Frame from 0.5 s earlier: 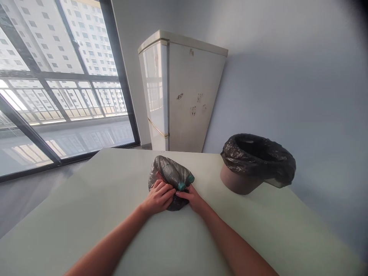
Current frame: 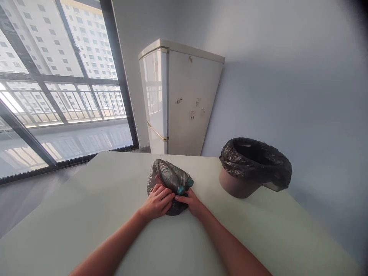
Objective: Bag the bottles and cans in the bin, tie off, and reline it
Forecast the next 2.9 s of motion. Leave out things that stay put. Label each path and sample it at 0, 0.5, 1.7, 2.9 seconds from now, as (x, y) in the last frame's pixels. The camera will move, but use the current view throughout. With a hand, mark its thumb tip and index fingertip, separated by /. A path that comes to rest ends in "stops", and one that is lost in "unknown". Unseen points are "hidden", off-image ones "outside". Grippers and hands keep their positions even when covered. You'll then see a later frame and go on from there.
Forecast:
right hand: (175, 198)/(175, 192) (175, 198)/(172, 190) (174, 199)/(173, 187) (175, 193)/(173, 183)

